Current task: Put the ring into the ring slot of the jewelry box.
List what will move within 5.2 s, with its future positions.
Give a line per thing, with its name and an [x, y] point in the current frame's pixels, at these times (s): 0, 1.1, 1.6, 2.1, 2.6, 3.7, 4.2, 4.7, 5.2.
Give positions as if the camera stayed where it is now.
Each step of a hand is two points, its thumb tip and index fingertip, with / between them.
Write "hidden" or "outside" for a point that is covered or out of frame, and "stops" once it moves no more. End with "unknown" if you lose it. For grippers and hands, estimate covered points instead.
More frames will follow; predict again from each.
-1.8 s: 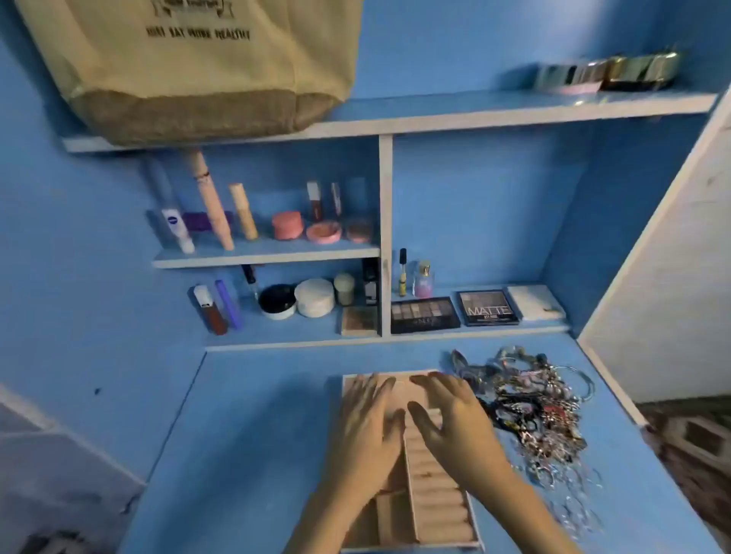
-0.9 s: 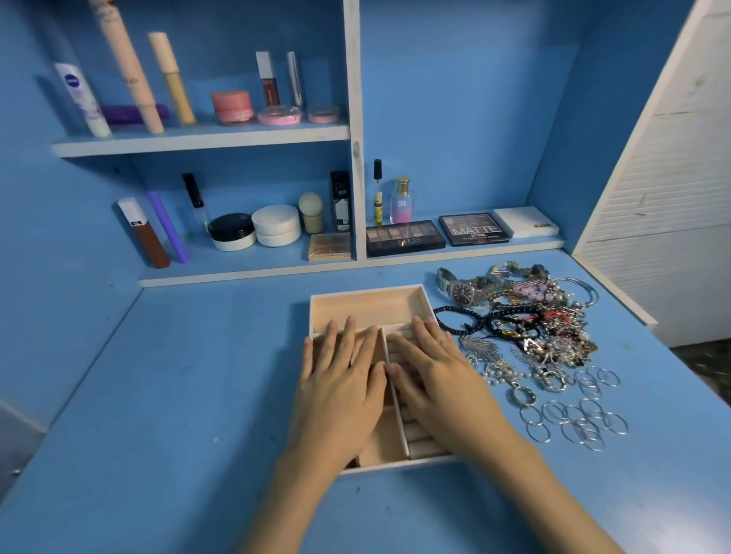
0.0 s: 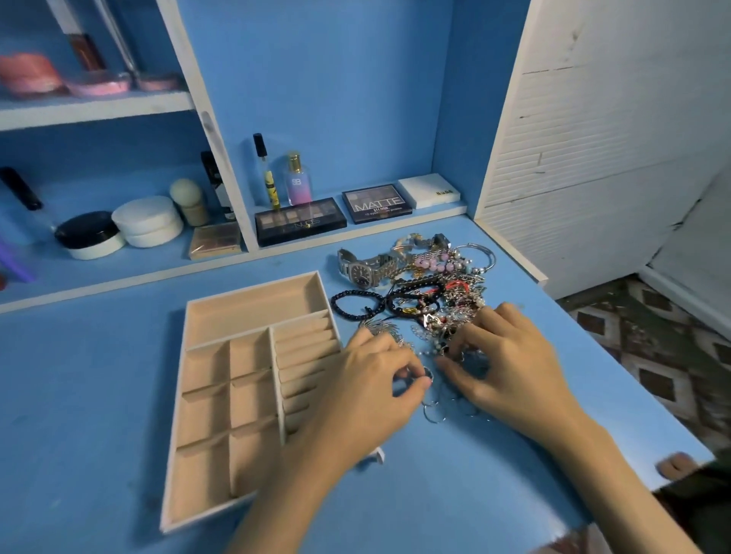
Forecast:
ornate silver ring: hidden [293, 323] [281, 336] stops
chunky metal ring: [425, 376] [287, 305] [275, 305] [273, 307] hidden [309, 329] [306, 329] [310, 329] [313, 329]
left hand: [439, 370]/[433, 371] [270, 299]/[275, 298] [257, 297]/[264, 299] [259, 297]/[267, 299] [311, 316]/[314, 313] [288, 306]/[294, 295] [278, 323]/[286, 315] [285, 327]/[290, 318] [292, 318]/[296, 295]
right hand: [437, 358]/[458, 363] [298, 318]/[294, 314] [291, 335]/[287, 336] [330, 261]/[319, 265] [349, 255]/[340, 264] [330, 299]/[317, 295] [311, 327]/[309, 322] [313, 327]/[311, 322] [331, 300]/[325, 299]

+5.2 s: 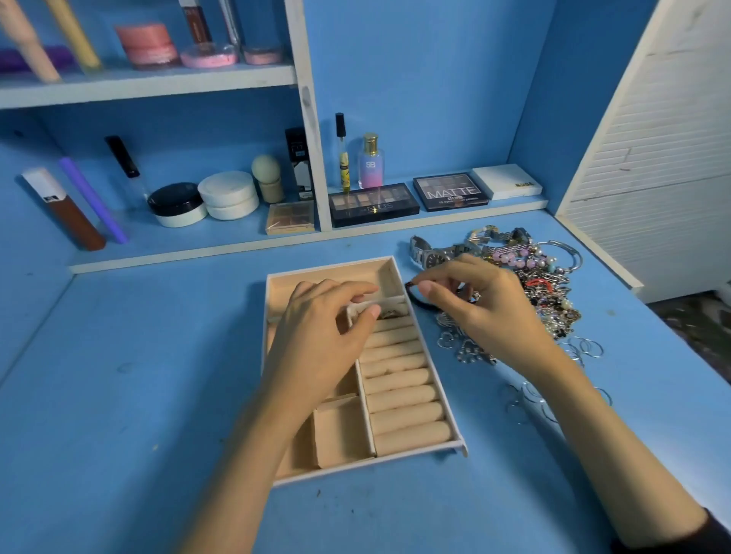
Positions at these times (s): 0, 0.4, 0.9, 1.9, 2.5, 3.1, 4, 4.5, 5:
thin silver ring: hidden hidden hidden hidden [489, 381] [503, 370] [374, 342] stops
thin silver ring: hidden hidden hidden [512, 381] [519, 350] [504, 310] [409, 316] stops
left hand: [382, 302]/[385, 279] [524, 385]/[531, 367] [533, 373]/[531, 372] [519, 378]/[513, 352] [518, 379]/[509, 360] [518, 377]/[521, 372] [386, 338]/[385, 334] [378, 337]/[384, 333] [374, 329]/[381, 326]
right hand: [420, 288]/[413, 286] [548, 323]/[534, 323] [545, 328]/[539, 325] [507, 385]/[510, 366] [516, 357]/[531, 354] [498, 310]/[524, 322] [401, 319]/[422, 328] [407, 315]/[426, 327] [405, 321]/[421, 330]

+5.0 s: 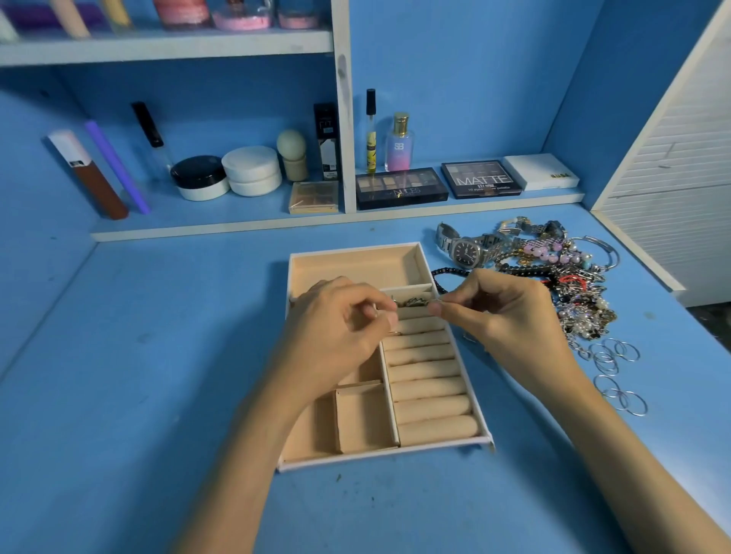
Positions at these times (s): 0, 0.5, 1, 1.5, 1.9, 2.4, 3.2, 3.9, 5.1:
thin silver ring: [432, 305] [409, 330] stops
left hand: [396, 313]/[403, 311] [357, 275]/[372, 271] [361, 276]/[372, 270] [362, 279]/[376, 274] [365, 280]/[377, 274] [373, 282]/[383, 275] [586, 377]/[596, 356] [583, 384]/[591, 348] [535, 355]/[551, 341]
right hand: [429, 307]/[445, 317] [410, 332]/[424, 335] [423, 331]/[413, 330] [418, 332]/[411, 335] [419, 330]/[413, 332] [423, 326]/[419, 329] [603, 313]/[592, 311] [594, 321]/[585, 317] [547, 374]/[562, 363]

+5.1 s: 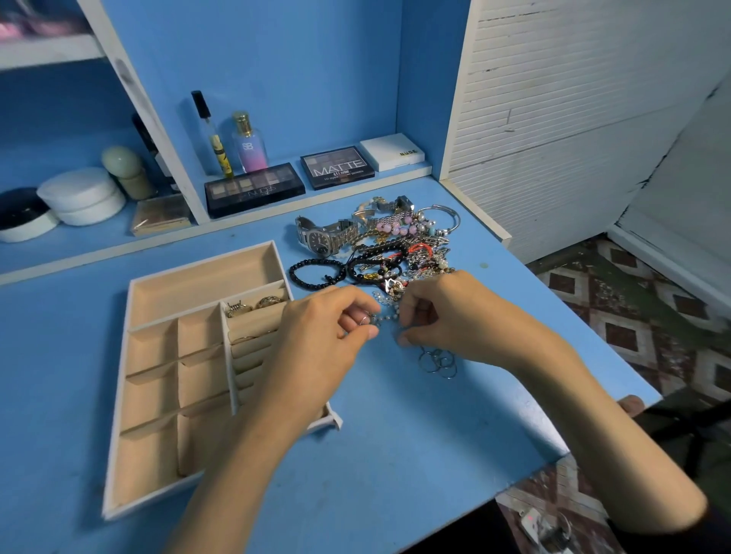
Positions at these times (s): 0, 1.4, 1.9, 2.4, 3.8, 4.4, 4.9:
thin silver ring: [372, 321] [229, 328] [229, 329] [227, 329] [248, 351] stops
thin silver ring: [400, 335] [285, 325] [285, 325] stops
left hand: [376, 326]/[385, 310] [235, 321]/[236, 305] [235, 321]/[236, 305] [232, 322]/[234, 305] [244, 346]/[252, 346] [301, 337]/[317, 326] [416, 353]/[421, 343]
right hand: [395, 340]/[403, 327] [278, 325]/[272, 322] [280, 326]/[271, 326] [275, 303]/[279, 299] [285, 275]/[289, 281] [362, 304]/[361, 308] [435, 372]/[423, 340]

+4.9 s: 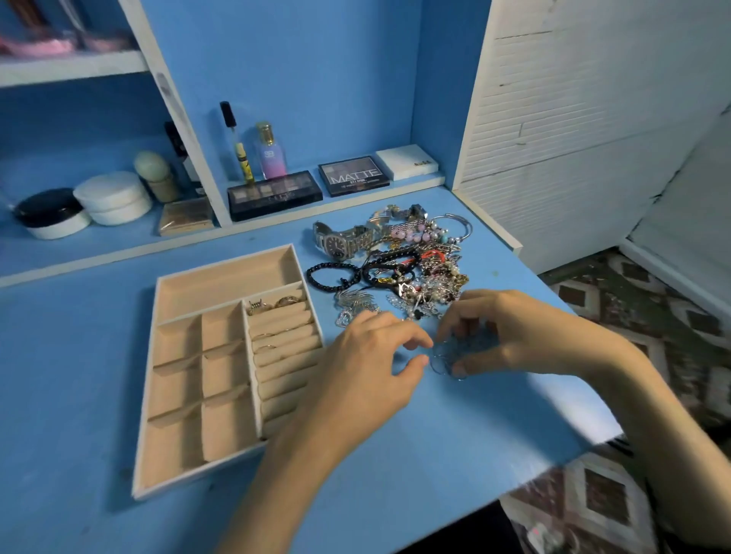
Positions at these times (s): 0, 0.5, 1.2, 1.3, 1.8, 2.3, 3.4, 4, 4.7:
thin silver ring: hidden [444, 343] [435, 322] [434, 314] [432, 284] [398, 279] [280, 340] stops
thin silver ring: hidden hidden hidden hidden [432, 352] [309, 337] [265, 327] [265, 328] [282, 334]
left hand: [429, 354]/[435, 345] [424, 348]/[433, 342] [443, 347]/[436, 325] [448, 348]/[438, 326] [447, 350]/[438, 333] [317, 330]/[324, 314] [258, 323]/[258, 311] [256, 324]/[258, 312] [278, 323]/[281, 315]
right hand: [447, 374]/[436, 343] [439, 355]/[434, 338] [438, 318]/[439, 328] [437, 312]/[435, 320] [435, 277]/[429, 289] [399, 273]/[392, 286] [280, 329]/[277, 323] [287, 338]/[284, 335] [328, 283]/[315, 283]

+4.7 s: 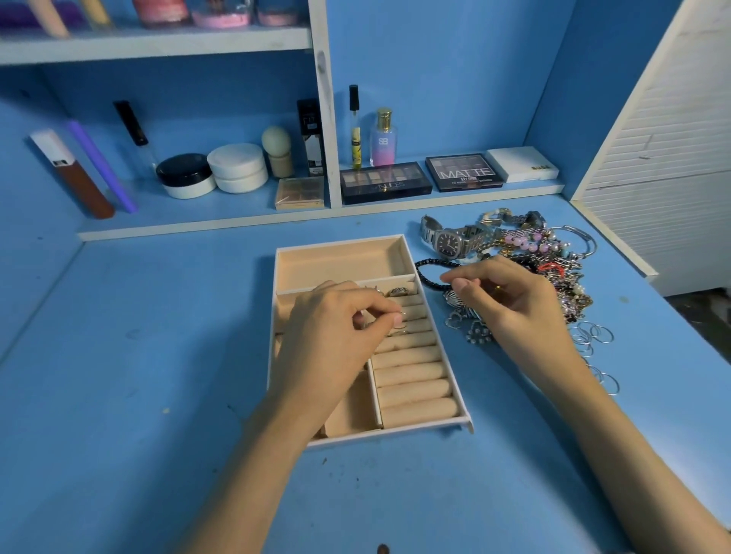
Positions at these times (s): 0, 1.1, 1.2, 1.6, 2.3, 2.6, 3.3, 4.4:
thin silver ring: [397, 324] [422, 329] [423, 329] [420, 330] [414, 330] [414, 330] [414, 330] hidden
thin silver ring: hidden hidden hidden hidden [574, 387] [569, 379] [539, 363] [431, 324]
thin silver ring: hidden hidden hidden hidden hidden hidden [571, 353] [476, 301]
left hand: [402, 314]/[407, 306] [421, 325]/[433, 319] [425, 319]/[437, 314] [425, 317]/[435, 299] [614, 389]/[592, 361] [602, 383]/[577, 358] [574, 366]/[551, 349] [438, 322]/[446, 312]
right hand: [453, 281]/[440, 279] [457, 279]/[443, 279] [457, 279]/[443, 279] [488, 275]/[477, 274] [592, 383]/[590, 356] [589, 386]/[592, 354] [562, 358]/[571, 346] [481, 304]/[481, 306]

